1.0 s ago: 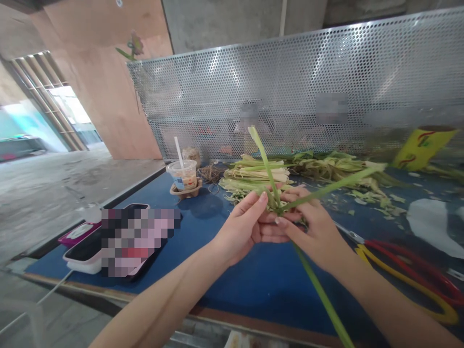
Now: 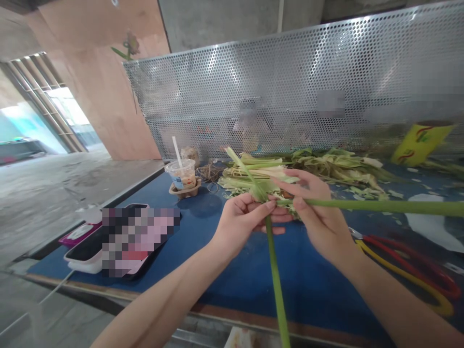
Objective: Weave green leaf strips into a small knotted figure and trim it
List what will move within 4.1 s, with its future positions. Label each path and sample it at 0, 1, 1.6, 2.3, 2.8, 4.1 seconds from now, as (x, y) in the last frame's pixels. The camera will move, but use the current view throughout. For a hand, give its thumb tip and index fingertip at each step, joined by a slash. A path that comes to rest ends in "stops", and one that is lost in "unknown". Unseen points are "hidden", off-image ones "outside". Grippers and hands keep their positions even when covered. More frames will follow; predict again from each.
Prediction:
knotted green leaf strips: (265, 201) (267, 195) (267, 200) (263, 192) (262, 198) (269, 208)
left hand: (279, 203)/(280, 202) (272, 194)/(266, 172) (269, 194)/(260, 168) (271, 193)/(276, 199) (266, 190)/(274, 196) (276, 205)/(282, 210)
right hand: (296, 199)/(276, 181) (298, 196)/(271, 188) (299, 198)/(269, 194) (282, 215)/(274, 182) (292, 201)/(274, 179) (292, 197)/(274, 180)

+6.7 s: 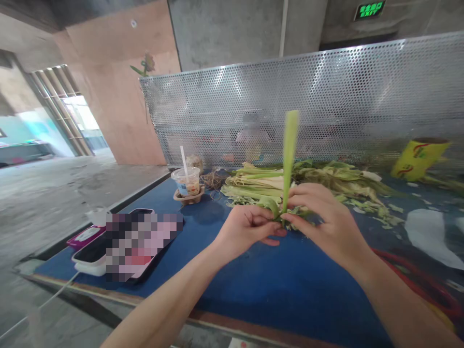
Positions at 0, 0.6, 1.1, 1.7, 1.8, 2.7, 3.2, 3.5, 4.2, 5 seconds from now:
knotted green leaf strips: (280, 216) (279, 215) (266, 207) (272, 216) (271, 215) (271, 213) (275, 216) (275, 216) (270, 213) (270, 213)
left hand: (287, 226)/(281, 226) (290, 229)/(279, 228) (273, 211)/(263, 217) (277, 223)/(278, 226) (276, 223)/(278, 228) (276, 216)/(282, 219) (285, 220)/(291, 221) (281, 214)/(284, 226) (273, 204)/(281, 227) (273, 205)/(276, 224)
right hand: (286, 213)/(286, 211) (285, 212)/(287, 212) (317, 206)/(306, 201) (302, 211)/(281, 215) (296, 216)/(279, 221) (279, 213)/(261, 203) (285, 206)/(274, 200) (289, 222)/(275, 209) (292, 224)/(275, 216) (282, 226)/(277, 221)

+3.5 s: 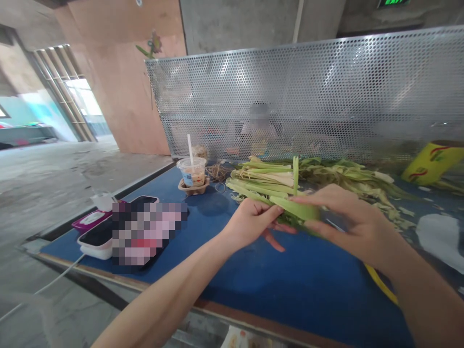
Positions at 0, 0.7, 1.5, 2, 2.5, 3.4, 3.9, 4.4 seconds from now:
knotted green leaf strips: (289, 212) (282, 209) (282, 208) (291, 217) (291, 209) (296, 211) (297, 212) (284, 199)
left hand: (296, 210)/(296, 222) (287, 199)/(293, 223) (286, 200)/(289, 220) (288, 235)/(301, 225) (285, 217)/(305, 211) (293, 216)/(299, 201) (296, 222)/(302, 200) (283, 199)/(269, 170)
right hand: (304, 219)/(289, 204) (305, 221)/(288, 212) (294, 222)/(289, 216) (296, 218)/(295, 220) (310, 212)/(294, 211) (304, 208)/(299, 210) (303, 211)/(296, 215) unknown

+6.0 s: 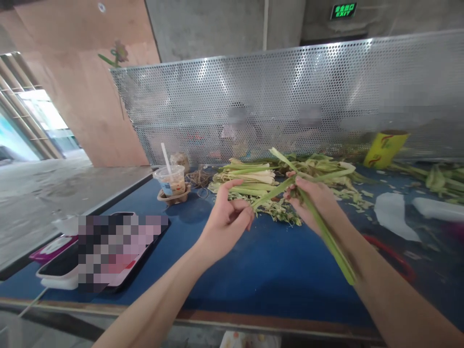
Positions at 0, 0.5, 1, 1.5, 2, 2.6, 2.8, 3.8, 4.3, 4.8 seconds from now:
knotted green leaf strips: (296, 180) (266, 215) (265, 209) (262, 205) (243, 202) (246, 200) (249, 201) (266, 200) (257, 212) (264, 208)
left hand: (250, 210)/(243, 184) (251, 195)/(249, 220) (262, 204)/(262, 189) (268, 211)/(266, 211) (257, 204)/(245, 214) (252, 196)/(252, 211) (250, 190)/(254, 216) (257, 203)/(247, 185) (248, 195)/(256, 204) (258, 204)/(260, 205)
right hand: (293, 176)/(288, 176) (262, 222)/(259, 216) (266, 200)/(249, 207) (268, 200)/(266, 197) (263, 212)/(266, 197) (274, 214)/(274, 209) (267, 218)/(257, 191) (259, 197)/(263, 200) (248, 219)/(249, 213) (256, 207)/(258, 207)

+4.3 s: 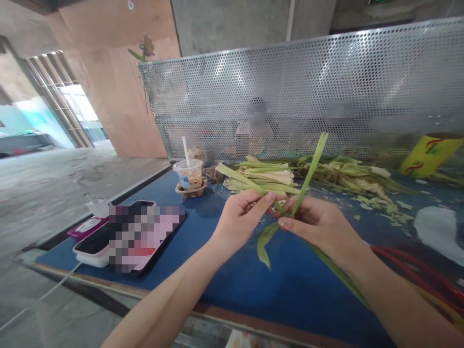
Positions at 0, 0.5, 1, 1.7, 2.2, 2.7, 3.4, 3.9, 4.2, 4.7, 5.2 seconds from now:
knotted green leaf strips: (283, 214) (292, 211) (301, 208) (290, 209) (286, 203) (291, 212) (277, 198) (284, 203) (273, 205) (273, 204) (276, 206)
left hand: (275, 195)/(282, 205) (287, 206)/(286, 206) (296, 224)/(282, 228) (295, 213)/(295, 219) (283, 201)/(296, 210) (287, 219)/(287, 223) (273, 202)/(272, 203) (279, 203)/(269, 237) (286, 217)/(281, 214) (281, 203)/(283, 224) (278, 196)/(291, 228)
right hand: (274, 221)/(274, 214) (284, 209)/(284, 209) (296, 196)/(290, 199) (295, 198)/(292, 199) (306, 196)/(301, 195) (304, 199)/(298, 203) (276, 193)/(275, 193) (283, 197)/(286, 193) (275, 200)/(274, 200) (282, 211)/(280, 204) (284, 209)/(278, 207)

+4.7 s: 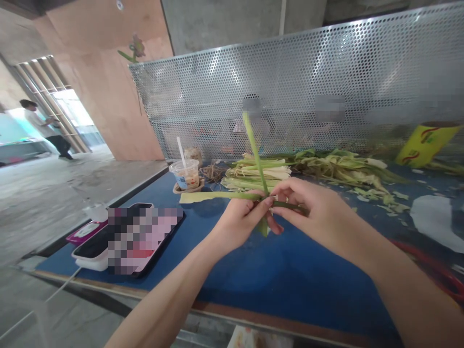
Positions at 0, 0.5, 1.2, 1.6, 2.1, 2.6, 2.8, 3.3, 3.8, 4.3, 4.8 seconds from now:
knotted green leaf strips: (268, 200) (271, 202) (277, 200) (275, 198) (279, 206) (282, 200) (282, 199) (269, 199) (279, 203) (281, 203) (273, 201)
left hand: (275, 198)/(278, 219) (271, 192)/(286, 223) (280, 202)/(279, 211) (266, 189)/(281, 195) (278, 205)/(265, 170) (274, 204)/(260, 167) (276, 202)/(269, 171) (269, 193)/(265, 195) (264, 184)/(267, 199) (281, 210)/(285, 188) (273, 203)/(272, 199)
right hand: (276, 206)/(275, 200) (279, 205)/(273, 203) (282, 190)/(284, 198) (284, 188)/(285, 196) (273, 210)/(269, 200) (277, 197)/(275, 198) (275, 201)/(273, 202) (262, 208)/(264, 209) (278, 190)/(268, 205) (279, 192)/(266, 194) (283, 192)/(279, 182)

